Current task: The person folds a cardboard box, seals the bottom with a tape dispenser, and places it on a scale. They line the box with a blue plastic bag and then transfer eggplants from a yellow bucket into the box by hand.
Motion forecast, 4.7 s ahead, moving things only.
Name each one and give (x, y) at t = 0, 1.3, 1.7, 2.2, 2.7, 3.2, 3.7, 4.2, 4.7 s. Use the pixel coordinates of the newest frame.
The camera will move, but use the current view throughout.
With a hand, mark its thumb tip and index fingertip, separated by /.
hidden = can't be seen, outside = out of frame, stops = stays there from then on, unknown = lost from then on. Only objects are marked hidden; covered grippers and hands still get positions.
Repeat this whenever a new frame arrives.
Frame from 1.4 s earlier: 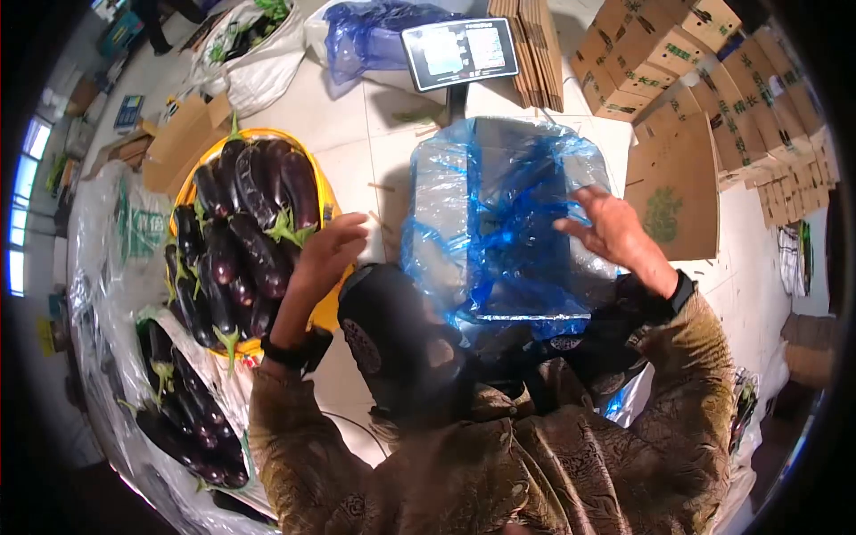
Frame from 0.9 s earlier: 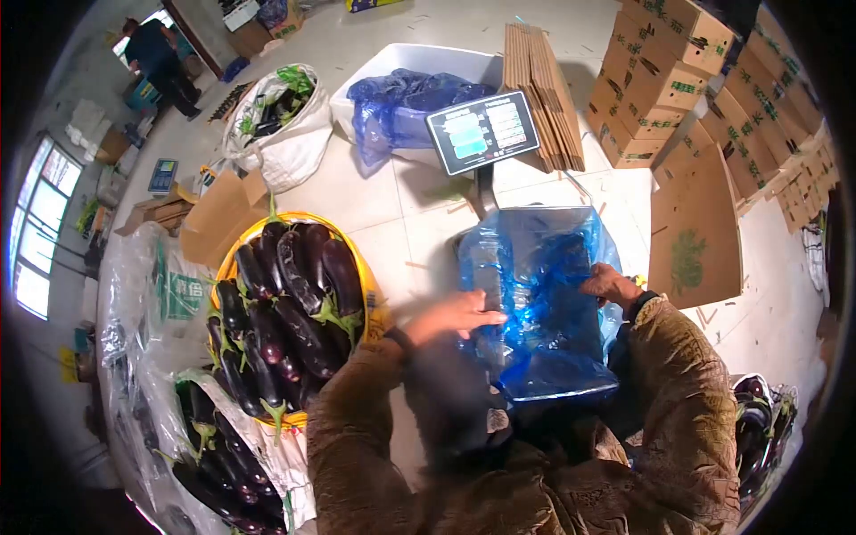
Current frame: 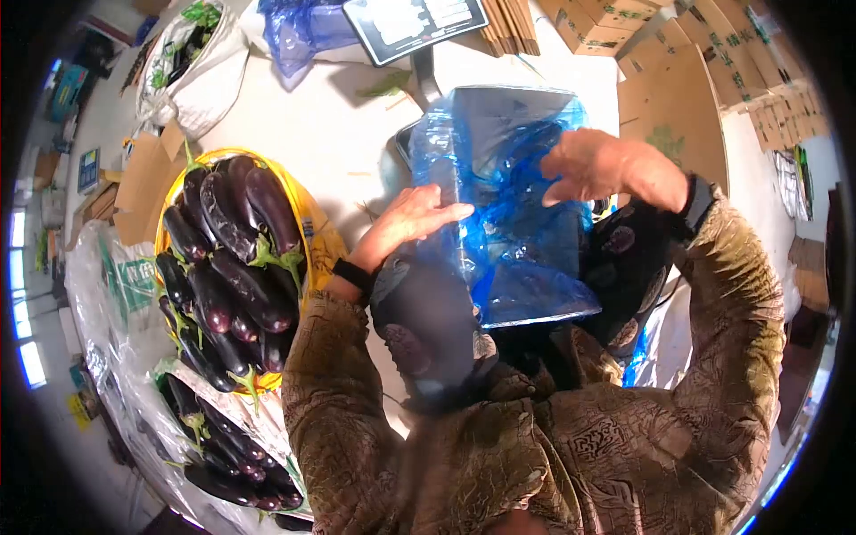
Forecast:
cardboard box lined with blue plastic bag: (506, 207) (504, 190) stops
dark purple eggplant: (251, 290) (238, 286) (226, 350) (385, 243) (445, 199) (493, 173) (508, 197) (475, 189) hidden
left hand: (470, 210)/(434, 217) (277, 296)/(230, 293) (223, 402)/(221, 362) (249, 279)/(342, 224) (328, 207)/(397, 155) (374, 135)/(413, 134) (339, 232)/(353, 216) (350, 272)/(360, 262) (370, 282)/(378, 273)
right hand: (547, 202)/(560, 183) (505, 249)/(485, 223) (501, 260)/(479, 236) (524, 228)/(457, 123) (525, 279)/(455, 205) (518, 232)/(479, 188) (509, 192)/(503, 212) (461, 207)/(463, 202) (467, 233)/(458, 228)

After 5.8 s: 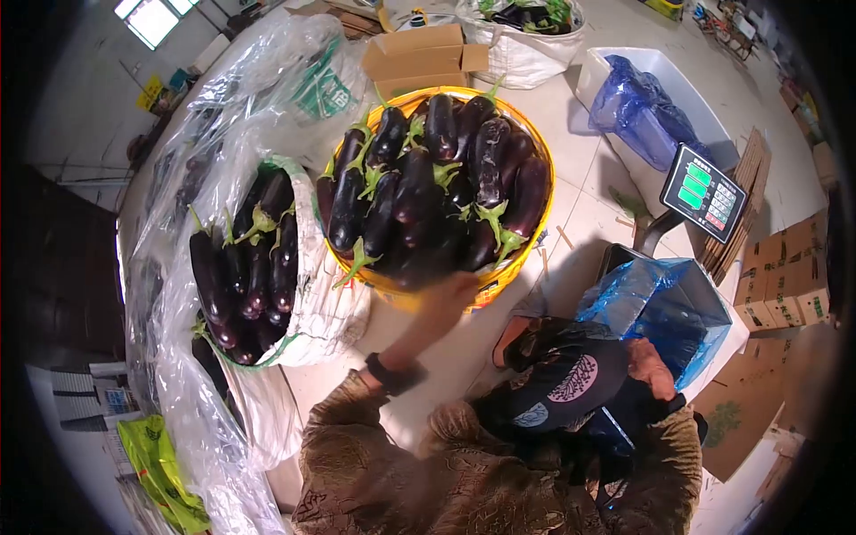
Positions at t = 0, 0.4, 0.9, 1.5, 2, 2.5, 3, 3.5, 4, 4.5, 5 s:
cardboard box lined with blue plastic bag: (655, 328) (655, 328) (655, 328) (655, 328) (655, 328) (655, 328) (655, 328) (655, 328) (655, 328) (655, 328) (644, 347)
dark purple eggplant: (440, 127) (442, 121) (430, 112) (626, 267) (678, 358) (632, 342) stops
left hand: (474, 292)/(476, 279) (451, 136)/(437, 124) (438, 107)/(433, 108) (633, 245)/(647, 241) (664, 276)/(659, 269) (578, 272)/(584, 270) (554, 243)/(558, 236) (557, 240)/(558, 238) (581, 273)/(585, 261) (602, 256)/(610, 236) (607, 203)/(607, 193)
right hand: (623, 362)/(621, 354) (632, 375)/(640, 364) (632, 386)/(640, 373) (735, 320)/(686, 313) (692, 356)/(690, 347) (624, 336)/(655, 337) (612, 352)/(649, 343) (636, 347)/(639, 354) (652, 386)/(652, 366) (625, 413)/(626, 384) (590, 429)/(593, 421)

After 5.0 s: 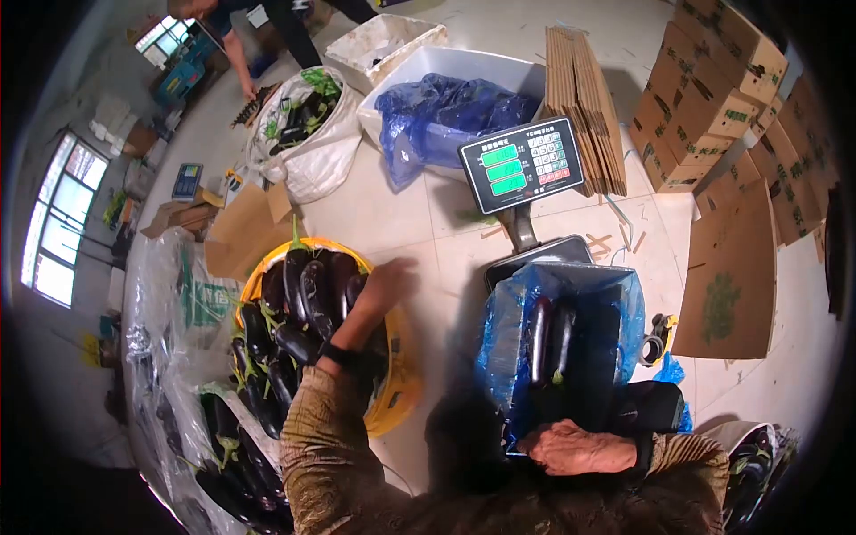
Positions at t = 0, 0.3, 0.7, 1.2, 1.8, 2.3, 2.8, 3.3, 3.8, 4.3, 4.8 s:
cardboard box lined with blue plastic bag: (562, 350) (553, 353) (588, 371) (584, 368) (563, 352) stops
dark purple eggplant: (318, 297) (318, 297) (318, 297) (318, 297) (318, 297) (314, 295) (301, 289) (375, 293) (569, 396) (558, 404) (530, 422)
left hand: (417, 280)/(417, 265) (415, 311)/(416, 318) (447, 352)/(450, 351) (592, 367)/(595, 365) (382, 418)/(384, 412) (335, 310)/(308, 295) (303, 304)/(303, 296) (390, 364)/(374, 287) (512, 373)/(537, 339) (555, 373)/(568, 344) (596, 396)/(597, 343)
right hand: (539, 466)/(538, 458) (537, 465)/(521, 451) (569, 513)/(571, 493) (593, 515)/(588, 501) (566, 445)/(556, 428) (570, 415)/(566, 400) (616, 401)/(607, 392) (561, 408)/(532, 406) (632, 430)/(583, 387) (585, 484)/(585, 412) (633, 335)/(635, 326)

